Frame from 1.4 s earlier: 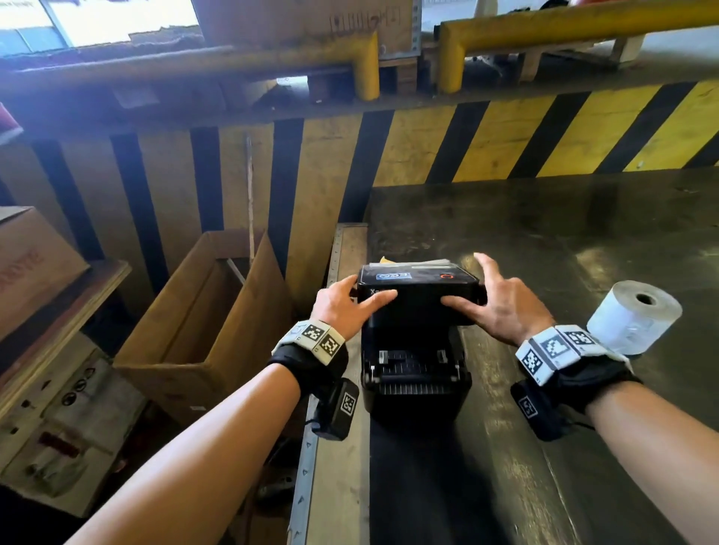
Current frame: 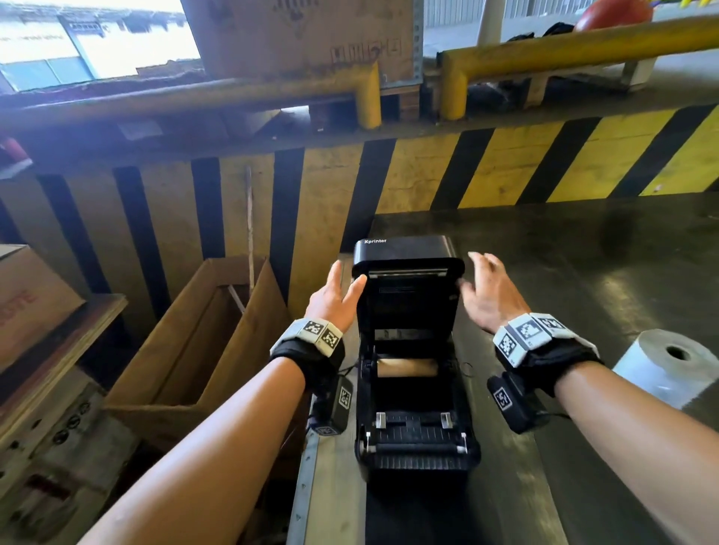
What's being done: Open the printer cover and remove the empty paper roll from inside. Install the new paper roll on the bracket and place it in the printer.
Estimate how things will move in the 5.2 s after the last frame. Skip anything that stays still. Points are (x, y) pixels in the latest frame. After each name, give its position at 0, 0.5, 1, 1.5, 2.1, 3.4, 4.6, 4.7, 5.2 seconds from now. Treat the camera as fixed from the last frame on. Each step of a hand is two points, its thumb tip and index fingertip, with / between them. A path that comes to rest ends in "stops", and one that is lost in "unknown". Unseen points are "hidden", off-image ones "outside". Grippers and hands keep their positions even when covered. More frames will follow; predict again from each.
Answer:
white paper roll: (667, 369) (667, 369) (667, 369) (667, 369) (667, 369) (667, 369) (657, 369) (661, 368) (689, 338)
empty brown cardboard core: (406, 367) (407, 368) (415, 328) (551, 369) (613, 430) (582, 472) (579, 480) stops
black roll spindle: (442, 367) (441, 368) (453, 328) (601, 375) (654, 427) (658, 463) (660, 476) stops
black spindle end plate: (374, 367) (376, 367) (378, 327) (504, 375) (547, 440) hidden hidden hidden hidden
left hand: (362, 276)/(341, 262) (386, 369)/(375, 350) (385, 326)/(379, 305) (508, 372)/(503, 361) (538, 460)/(518, 448) (559, 485)/(537, 460) (637, 387)/(628, 364) (646, 389)/(636, 362) (682, 325)/(642, 306)
right hand: (460, 281)/(469, 256) (430, 394)/(437, 356) (462, 332)/(454, 334) (613, 362)/(603, 356) (658, 414)/(648, 415) (700, 443)/(691, 447) (644, 366)/(658, 338) (648, 359)/(662, 337) outside/(678, 320)

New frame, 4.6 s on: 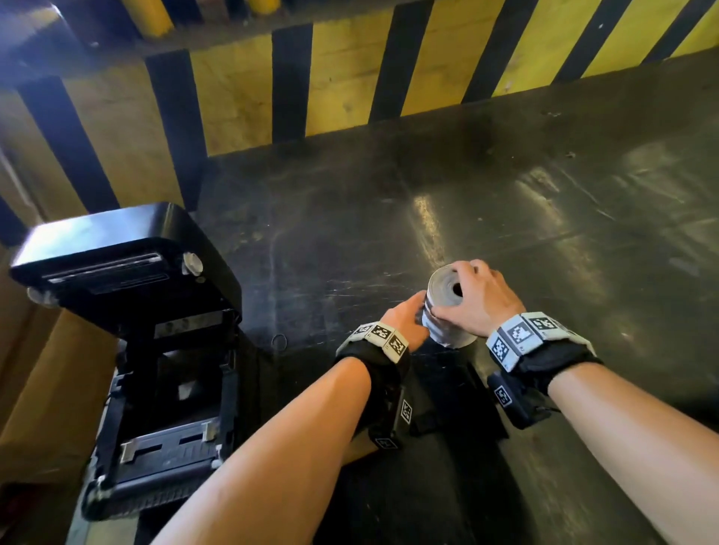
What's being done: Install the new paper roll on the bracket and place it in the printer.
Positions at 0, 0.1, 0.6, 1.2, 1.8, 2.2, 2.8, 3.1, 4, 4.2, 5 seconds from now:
white paper roll: (448, 308) (449, 307) (422, 292) (356, 339) (368, 337) (371, 349) (372, 352) (358, 364) (95, 352) outside (52, 485)
black roll spindle: (449, 414) (449, 414) (449, 414) (449, 414) (449, 414) (449, 414) (449, 414) (453, 411) (339, 287) (262, 324) (185, 504)
small white tape strip: hidden hidden hidden hidden (415, 389) (485, 334) (485, 357) (485, 357) hidden hidden hidden
left hand: (430, 330)/(434, 301) (436, 331)/(437, 300) (405, 284)/(385, 260) (346, 324)/(314, 280) (362, 319)/(330, 288) (371, 336)/(343, 302) (373, 341)/(345, 305) (359, 354)/(332, 320) (21, 353)/(41, 283) outside outside
right hand: (431, 310)/(453, 273) (433, 302)/(455, 272) (454, 246)/(432, 266) (389, 338)/(396, 316) (410, 378)/(414, 379) (482, 335)/(487, 328) (500, 349)/(502, 335) (482, 390)/(490, 383) (409, 274)/(420, 269) (344, 297)/(350, 284) (184, 468)/(208, 362)

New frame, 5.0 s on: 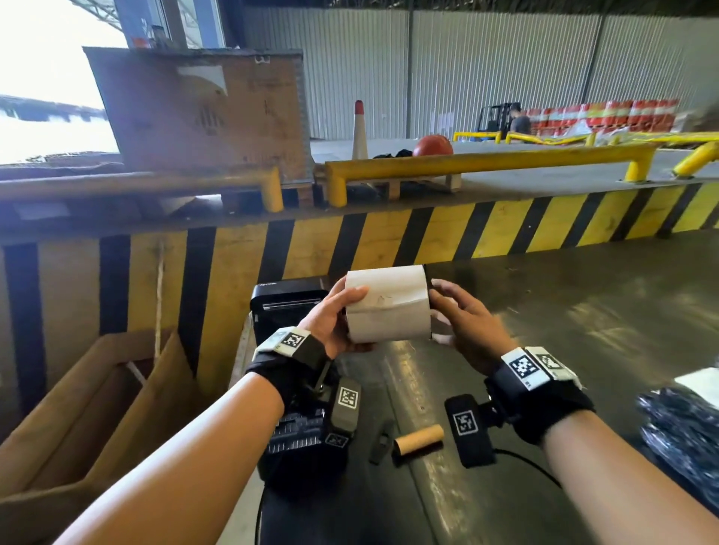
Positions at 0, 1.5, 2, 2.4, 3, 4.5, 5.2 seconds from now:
white paper roll: (388, 303) (434, 372) (440, 374) (439, 332) (387, 313) (312, 302) (298, 320)
black roll spindle: (429, 299) (457, 365) (463, 366) (406, 333) hidden (351, 283) (333, 298)
black spindle end plate: (382, 442) (388, 428) (396, 374) (403, 322) (342, 303) (256, 306) (242, 321)
left hand: (369, 292)/(372, 277) (386, 446)/(371, 429) (390, 429)/(373, 413) (397, 337)/(383, 306) (343, 307)/(345, 281) (280, 290)/(287, 291) (276, 313)/(281, 306)
right hand: (428, 293)/(420, 283) (443, 358)/(442, 357) (449, 357)/(449, 360) (455, 318)/(446, 324) (407, 297)/(392, 302) (320, 289)/(328, 283) (308, 304)/(318, 300)

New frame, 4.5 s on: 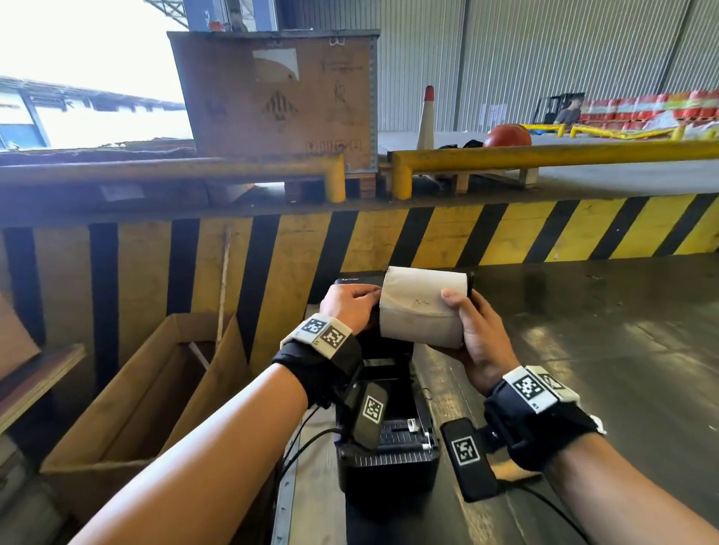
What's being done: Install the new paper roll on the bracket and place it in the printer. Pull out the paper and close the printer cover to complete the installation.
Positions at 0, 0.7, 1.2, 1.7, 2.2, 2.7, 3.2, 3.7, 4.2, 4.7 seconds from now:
white paper roll: (422, 306) (401, 324) (380, 340) (377, 357) (379, 377) (380, 387) stops
black roll spindle: (470, 287) (441, 302) (418, 336) (409, 353) (409, 374) (410, 382) hidden hidden hidden hidden
black spindle end plate: (377, 309) (361, 326) (342, 345) (342, 360) (348, 376) (350, 385) hidden hidden hidden hidden
left hand: (384, 289)/(389, 290) (381, 315)/(380, 306) (359, 343)/(360, 329) (363, 365)/(359, 351) (368, 383)/(352, 360) (370, 396)/(352, 373) (366, 394)/(347, 376) (364, 395)/(355, 392) (364, 405)/(357, 411) (364, 416)/(357, 420)
right hand: (441, 292)/(440, 285) (415, 308)/(419, 303) (416, 325)/(405, 319) (407, 345)/(405, 347) (410, 377)/(410, 375) (411, 388)/(408, 381) (399, 390)/(413, 400) (400, 393)/(408, 400) (404, 412)/(410, 416) (405, 412)/(406, 411)

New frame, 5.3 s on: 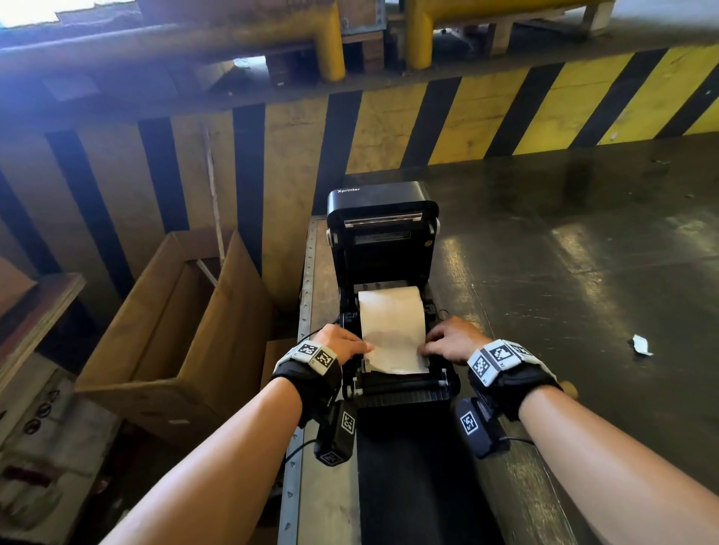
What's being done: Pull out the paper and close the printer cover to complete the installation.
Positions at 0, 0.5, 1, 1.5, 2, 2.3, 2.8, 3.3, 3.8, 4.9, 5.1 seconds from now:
black printer cover: (382, 230) (382, 230) (382, 230) (382, 230) (382, 230) (382, 230) (382, 230) (382, 230) (382, 232) (396, 300) (399, 317)
white paper roll: (391, 320) (392, 321) (392, 325) (395, 328) (396, 332) (395, 344) (395, 364) (394, 359) (400, 445) stops
left hand: (376, 349)/(370, 353) (372, 350)/(369, 351) (374, 355)/(362, 344) (381, 374)/(379, 366) (380, 370)/(379, 367) (385, 401)/(381, 381) (386, 439)/(389, 432) (386, 378)/(379, 366) (332, 195)/(310, 188) (370, 361)/(351, 300) (369, 389)/(348, 326)
right hand: (417, 350)/(420, 349) (418, 349)/(419, 346) (422, 365)/(427, 360) (422, 372)/(423, 367) (424, 382)/(427, 378) (429, 388)/(428, 387) (442, 435)/(440, 428) (454, 398)/(452, 381) (429, 203)/(437, 194) (440, 349)/(445, 307) (440, 378)/(448, 329)

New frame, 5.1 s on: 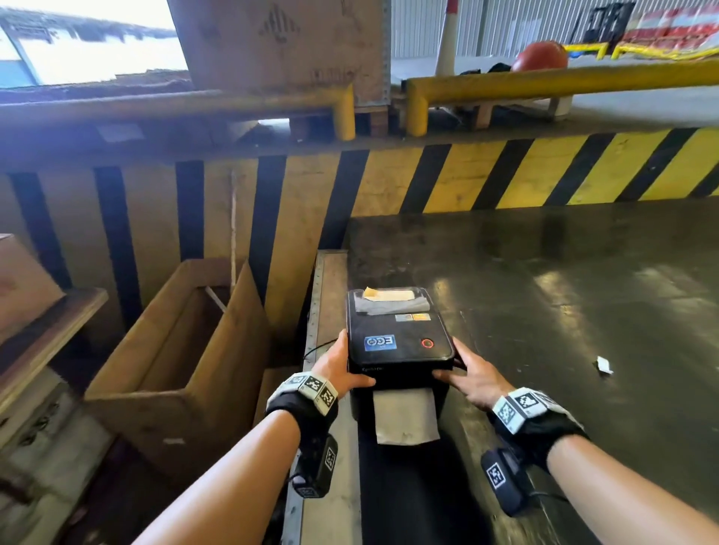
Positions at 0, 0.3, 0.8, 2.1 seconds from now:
left hand: (374, 380)/(358, 330) (380, 346)/(358, 331) (377, 355)/(359, 334) (377, 354)/(357, 331)
right hand: (433, 372)/(440, 335) (425, 345)/(445, 325) (423, 354)/(443, 323) (421, 353)/(441, 325)

